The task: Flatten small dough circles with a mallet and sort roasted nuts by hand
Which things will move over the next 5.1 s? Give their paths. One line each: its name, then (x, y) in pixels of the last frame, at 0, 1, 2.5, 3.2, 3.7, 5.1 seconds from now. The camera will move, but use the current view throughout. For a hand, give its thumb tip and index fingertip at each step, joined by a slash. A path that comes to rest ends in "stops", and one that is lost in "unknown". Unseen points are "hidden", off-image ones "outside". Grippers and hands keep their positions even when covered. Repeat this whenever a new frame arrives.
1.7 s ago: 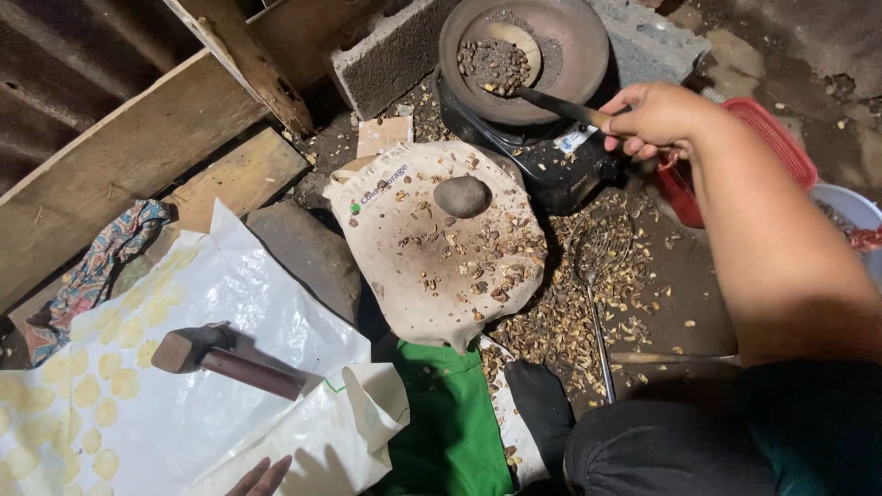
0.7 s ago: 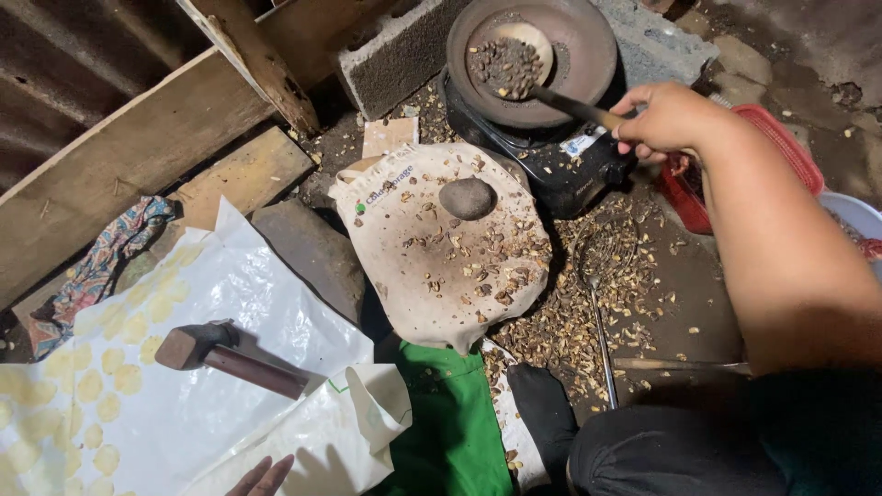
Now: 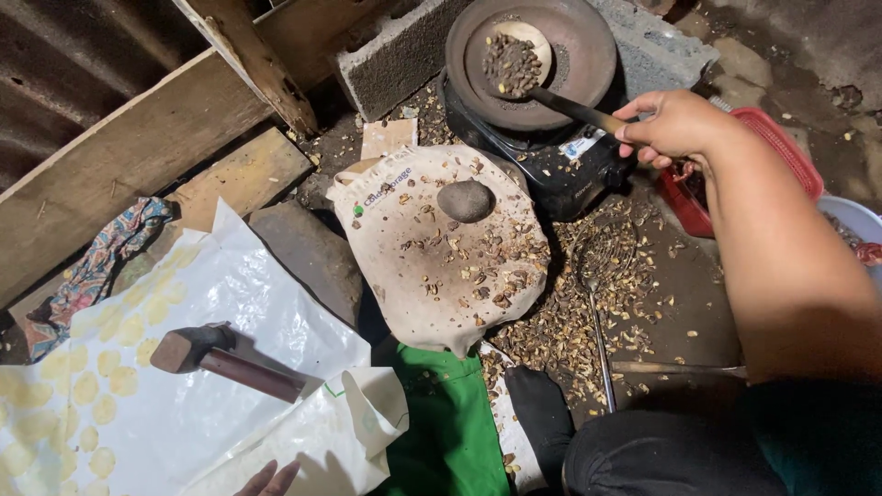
slotted metal ladle with wooden handle: (540, 95) (529, 88) (567, 42) (739, 112) (768, 137) (768, 137)
wire strainer with steel handle: (593, 300) (593, 292) (492, 86) (483, 87) (531, 101) (552, 85)
batch of roasted nuts: (511, 65) (497, 56) outside (489, 42) (544, 53) (518, 49)
left hand: (290, 479)/(299, 456) (564, 368)/(546, 332) (484, 149)/(485, 172) (430, 176)/(418, 179) (505, 272)/(490, 257) (503, 304)/(515, 303)
right hand: (625, 133)/(615, 121) (586, 309)/(591, 304) (623, 118)/(623, 98) (694, 188)/(709, 179) (518, 164)/(534, 139) (653, 141)/(637, 119)

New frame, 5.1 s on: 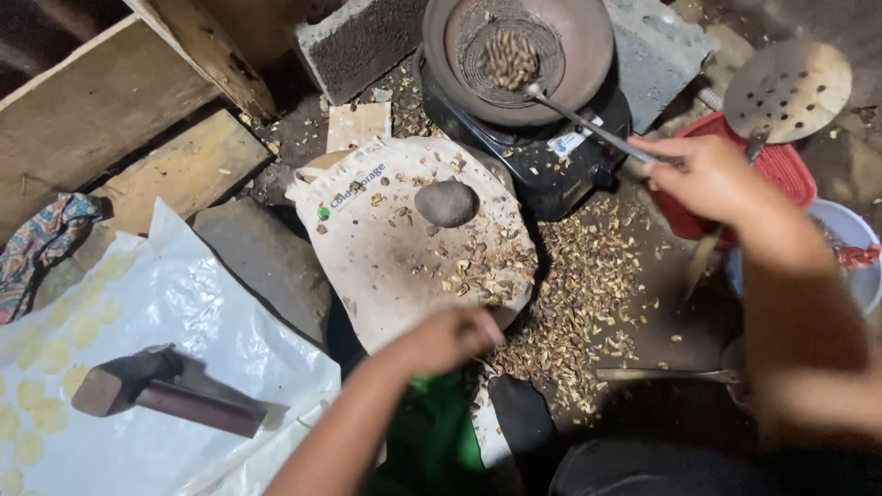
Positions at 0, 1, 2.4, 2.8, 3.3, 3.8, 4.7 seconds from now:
round grey stone: (446, 203) (446, 203) (469, 225) (442, 213) (444, 226) (430, 209) (423, 214)
small handful of nuts: hidden (507, 47) (358, 260) (354, 259) (349, 256) (336, 268) (336, 268)
left hand: (484, 346)/(496, 344) (434, 232)/(445, 220) (428, 242)/(416, 237) (398, 242)/(394, 223) (418, 243)/(400, 234) (389, 241)/(380, 226) (381, 251)/(380, 239)
right hand: (653, 172)/(636, 143) (523, 53)/(519, 50) (458, 242)/(455, 209) (431, 228)/(432, 198) (431, 239)/(430, 208) (410, 225)/(418, 192) (405, 226)/(409, 195)

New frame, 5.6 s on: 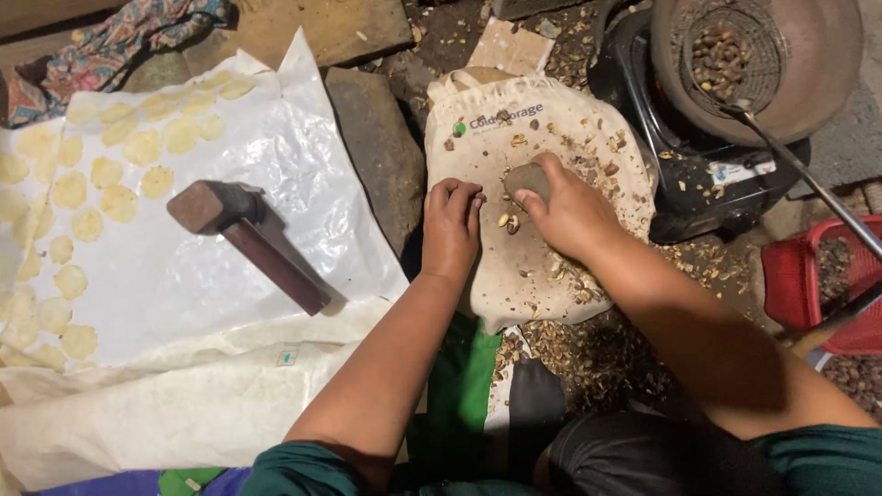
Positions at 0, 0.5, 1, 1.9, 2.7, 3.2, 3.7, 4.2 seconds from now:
round grey stone: (528, 183) (520, 186) (511, 177) (590, 190) stops
small handful of nuts: (509, 222) (509, 222) (509, 222) (521, 249) (519, 226) (498, 225) (503, 250) (480, 248)
left hand: (477, 198)/(479, 190) (479, 211)/(461, 177) (485, 219)/(461, 177) (490, 223)/(467, 182) (467, 203)/(472, 205) (483, 216)/(473, 224) (473, 198)/(510, 200) (462, 214)/(473, 217)
right hand: (524, 200)/(531, 166) (514, 208)/(514, 169) (506, 188)/(516, 158) (524, 242)/(515, 234) (518, 216)/(524, 213) (507, 229)/(504, 219) (532, 218)/(525, 207) (514, 186)/(522, 180)

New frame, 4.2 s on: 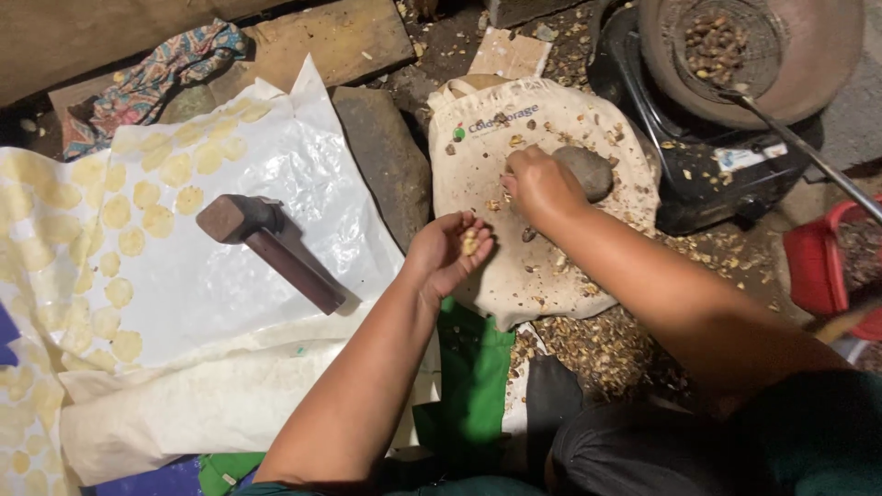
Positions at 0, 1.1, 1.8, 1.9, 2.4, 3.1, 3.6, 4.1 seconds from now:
square-headed mallet: (262, 241) (262, 241) (261, 255) (291, 250) (234, 191) (271, 150) (186, 149) (259, 158)
white plastic sheet with yellow discs: (190, 245) (190, 245) (190, 245) (155, 253) (84, 280) stops
small handful of nuts: (470, 242) hidden hidden hidden hidden hidden (276, 180) hidden
left hand: (460, 214)/(470, 217) (423, 183)/(443, 189) (238, 227)/(241, 215) (258, 212)/(262, 198) (275, 193)/(269, 191) (255, 199)/(252, 197) (284, 184)/(274, 183) (253, 198)/(246, 197)
right hand: (509, 184)/(516, 177) (537, 199)/(529, 188) (277, 263)/(311, 236) (303, 254)/(340, 229) (255, 185)/(302, 179) (287, 167)/(329, 154) (230, 165)/(247, 155) (279, 174)/(316, 152)

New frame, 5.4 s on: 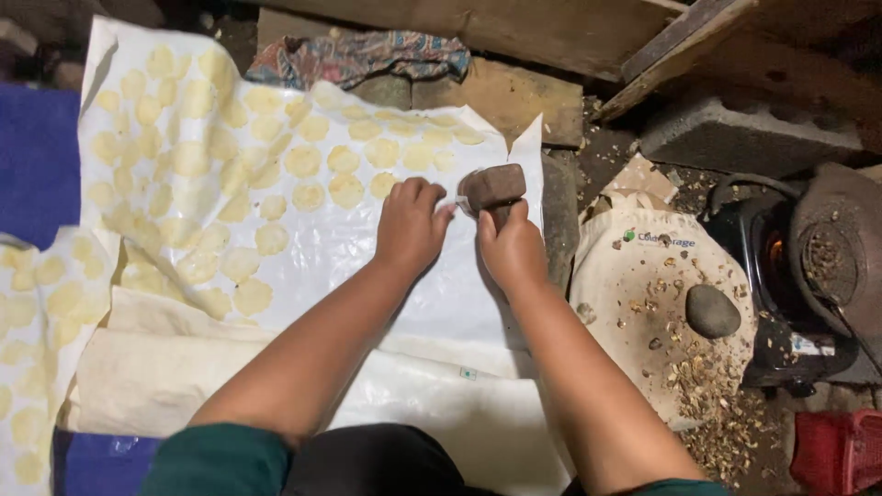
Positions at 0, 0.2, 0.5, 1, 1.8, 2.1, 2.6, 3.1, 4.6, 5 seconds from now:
square-headed mallet: (496, 201) (511, 173) (507, 191) (494, 199) (509, 197) (568, 130) (502, 170) (496, 180) (603, 245) (603, 245)
left hand: (454, 212)/(444, 200) (443, 216)/(444, 210) (447, 208)/(454, 201) (446, 208)/(441, 202) (438, 219)/(445, 206) (455, 203)/(450, 157) (424, 222)/(420, 196) (422, 221)/(419, 197) (407, 202)/(428, 137) (585, 267)/(630, 245)
right hand: (487, 216)/(517, 213) (500, 192)/(525, 197) (495, 207)/(519, 211) (485, 217)/(517, 212) (496, 204)/(525, 202) (530, 159)/(544, 172) (492, 187)/(518, 191) (481, 198)/(509, 196) (810, 291)/(802, 289) (803, 235)/(827, 254)

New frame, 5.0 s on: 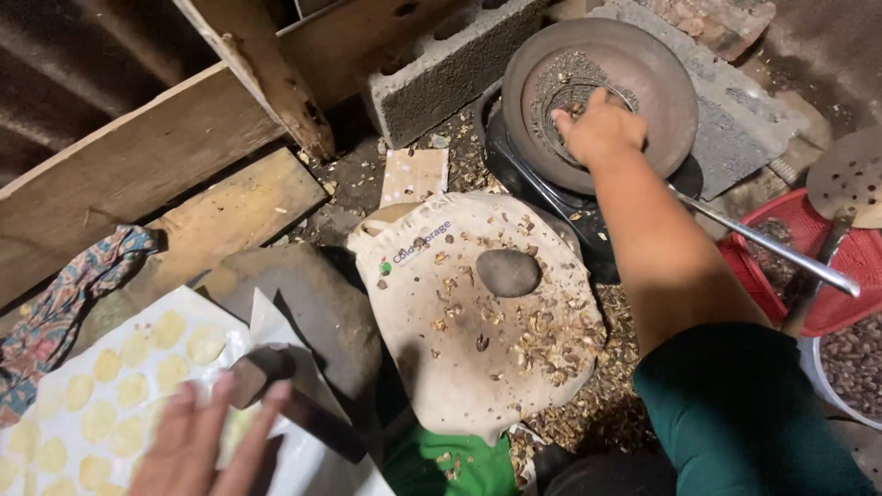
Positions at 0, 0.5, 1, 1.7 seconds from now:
small handful of nuts: hidden (588, 124) (405, 335) (449, 300)
left hand: (253, 441)/(268, 391) (460, 303)/(445, 253) (394, 312)/(409, 315) (452, 302)/(448, 295)
right hand: (557, 107)/(602, 96) (576, 109)/(575, 111) (444, 318)/(418, 296) (500, 259)/(495, 242)

